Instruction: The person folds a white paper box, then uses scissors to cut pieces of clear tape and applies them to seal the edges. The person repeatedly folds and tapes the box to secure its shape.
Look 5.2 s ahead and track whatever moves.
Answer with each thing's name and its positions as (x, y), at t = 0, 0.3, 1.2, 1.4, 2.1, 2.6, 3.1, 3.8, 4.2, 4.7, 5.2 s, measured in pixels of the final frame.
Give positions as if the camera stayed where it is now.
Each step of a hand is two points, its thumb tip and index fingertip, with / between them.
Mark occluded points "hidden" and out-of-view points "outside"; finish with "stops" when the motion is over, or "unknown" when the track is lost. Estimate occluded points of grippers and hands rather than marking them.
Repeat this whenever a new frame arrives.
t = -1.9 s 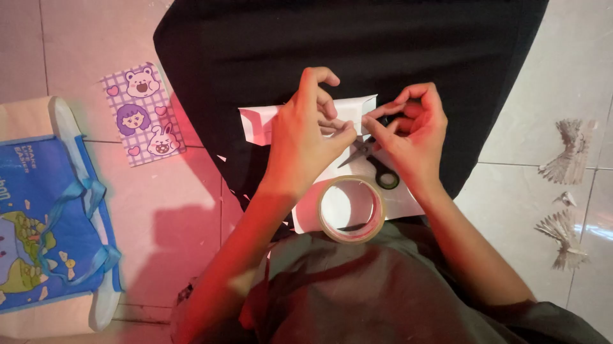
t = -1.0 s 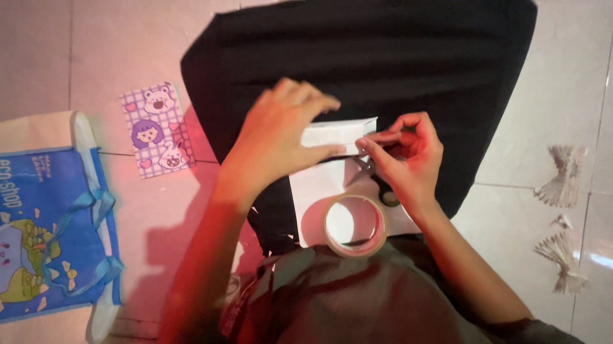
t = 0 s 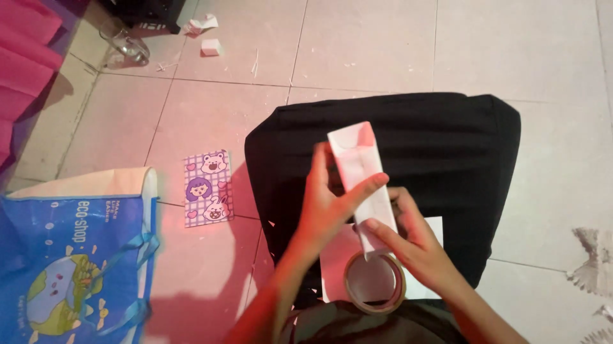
white paper box: (364, 183) (377, 180) (366, 170) (363, 168) (360, 170) (353, 173) (390, 186) (389, 168) (390, 153) stops
left hand: (383, 176)/(354, 146) (373, 165)/(365, 151) (349, 149)/(345, 137) (375, 169)/(339, 124) (367, 167)/(321, 129) (349, 178)/(371, 156) (401, 206)/(383, 164) (353, 177)/(337, 149) (379, 166)/(373, 155) (335, 153)/(337, 145) (320, 150)/(325, 148)
right hand: (373, 223)/(373, 202) (385, 217)/(386, 196) (402, 230)/(403, 193) (392, 228)/(395, 190) (384, 218)/(399, 169) (391, 211)/(397, 185) (414, 204)/(416, 174) (413, 179)/(411, 168) (411, 173)/(419, 156) (413, 172)/(421, 157) (408, 177)/(418, 161)

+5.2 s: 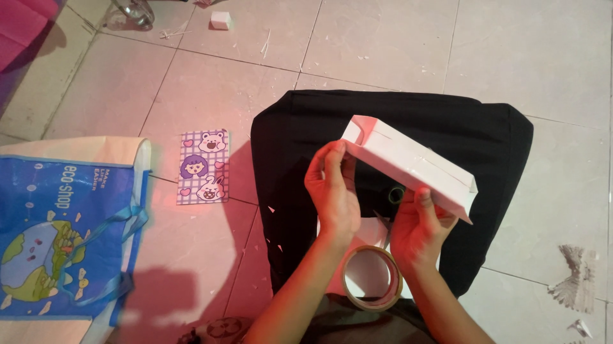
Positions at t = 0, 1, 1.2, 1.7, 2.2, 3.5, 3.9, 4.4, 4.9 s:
white paper box: (410, 164) (347, 172) (351, 175) (354, 177) (356, 177) (337, 205) (341, 167) (375, 205) (381, 210)
left hand: (335, 149)/(341, 148) (307, 157)/(336, 130) (313, 163)/(339, 134) (315, 167)/(341, 140) (321, 162)/(347, 142) (338, 235)/(315, 174) (327, 170)/(366, 142) (347, 184)/(401, 210) (358, 187)/(409, 211)
right hand: (424, 188)/(435, 173) (377, 196)/(386, 178) (382, 194)/(388, 184) (388, 197)/(396, 186) (395, 201)/(403, 195) (409, 204)/(410, 220) (468, 175)/(455, 177) (404, 177)/(398, 194) (413, 165)/(404, 178)

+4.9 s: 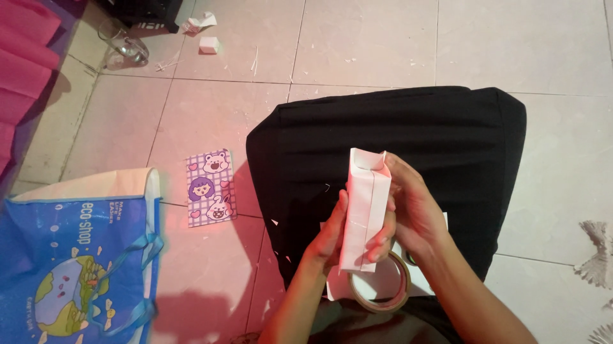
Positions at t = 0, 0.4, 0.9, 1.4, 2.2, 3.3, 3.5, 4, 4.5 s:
white paper box: (365, 208) (367, 183) (372, 197) (342, 196) (339, 183) (367, 171) (368, 174) (416, 180) (388, 186)
left hand: (338, 189)/(392, 205) (376, 198)/(366, 178) (383, 216)/(374, 188) (345, 185)/(358, 179) (314, 179)/(286, 160) (321, 186)/(303, 184) (320, 195)/(304, 200) (306, 197)/(324, 173) (380, 182)/(364, 158)
right hand: (389, 159)/(383, 173) (399, 172)/(398, 146) (388, 193)/(394, 184) (446, 124)/(450, 125) (371, 213)/(374, 172) (421, 187)/(428, 174) (424, 191)/(449, 158) (469, 154)/(442, 126) (414, 177)/(425, 142)

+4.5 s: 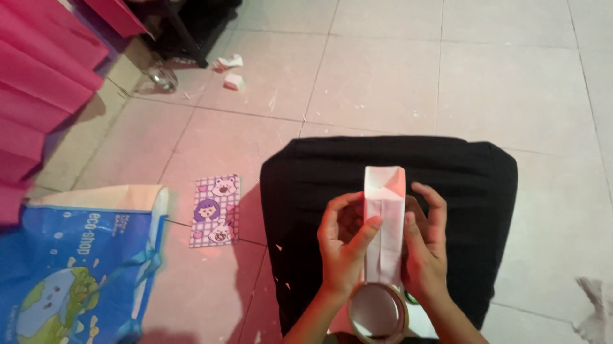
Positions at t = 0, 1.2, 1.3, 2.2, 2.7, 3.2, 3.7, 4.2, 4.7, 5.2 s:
white paper box: (384, 225) (380, 223) (379, 222) (380, 234) (373, 241) (368, 248) (373, 253) (375, 253) (390, 221) (383, 225)
left hand: (377, 220)/(364, 197) (381, 232)/(368, 209) (379, 232)/(366, 207) (382, 237)/(364, 186) (373, 212)/(376, 198) (353, 207)/(359, 165) (365, 221)/(378, 166) (361, 215)/(369, 149) (340, 166)/(336, 160) (373, 212)/(368, 197)
right hand: (408, 218)/(418, 188) (389, 242)/(394, 198) (386, 243)/(391, 200) (394, 238)/(388, 214) (384, 246)/(373, 221) (376, 246)/(362, 228) (375, 247)/(363, 229) (379, 247)/(364, 230) (403, 217)/(399, 194) (393, 226)/(388, 201)

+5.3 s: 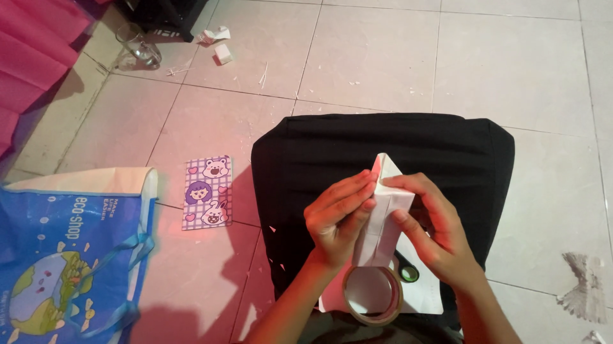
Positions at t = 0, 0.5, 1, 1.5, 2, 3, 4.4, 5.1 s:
white paper box: (384, 212) (382, 217) (379, 221) (372, 231) (372, 242) (381, 219) (378, 228) (377, 217)
left hand: (375, 199)/(372, 184) (377, 203)/(371, 190) (363, 184)/(354, 169) (368, 193)/(375, 184) (356, 222)/(341, 212) (376, 195)/(370, 160) (380, 177)/(379, 177) (374, 168)/(372, 165)
right hand: (396, 213)/(388, 188) (397, 218)/(405, 188) (395, 220)/(376, 199) (399, 240)/(363, 215) (401, 253)/(351, 230) (408, 238)/(370, 209) (383, 218)/(406, 169) (370, 207)/(373, 178)

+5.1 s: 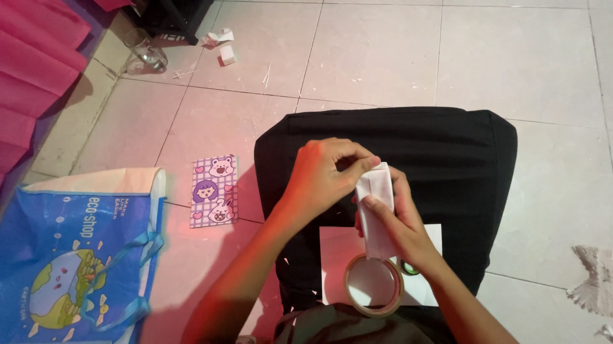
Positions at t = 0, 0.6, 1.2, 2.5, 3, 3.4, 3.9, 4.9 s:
white paper box: (377, 210) (352, 181) (345, 166) (348, 164) (360, 183) (371, 193) (334, 182) (370, 185)
roll of clear tape: (374, 285) (374, 285) (374, 285) (374, 285) (374, 285) (374, 285) (374, 285) (445, 212)
left hand: (373, 162)/(372, 158) (331, 142)/(334, 134) (316, 134)/(315, 127) (322, 132)/(319, 120) (356, 171)/(332, 154) (347, 184)/(350, 192) (300, 150)/(313, 152) (399, 161)/(388, 158)
right hand: (370, 200)/(373, 171) (388, 194)/(360, 162) (369, 195)/(370, 168) (376, 208)/(380, 182) (387, 222)/(384, 196) (384, 222)/(392, 207) (373, 227)/(378, 193) (470, 186)/(471, 172)

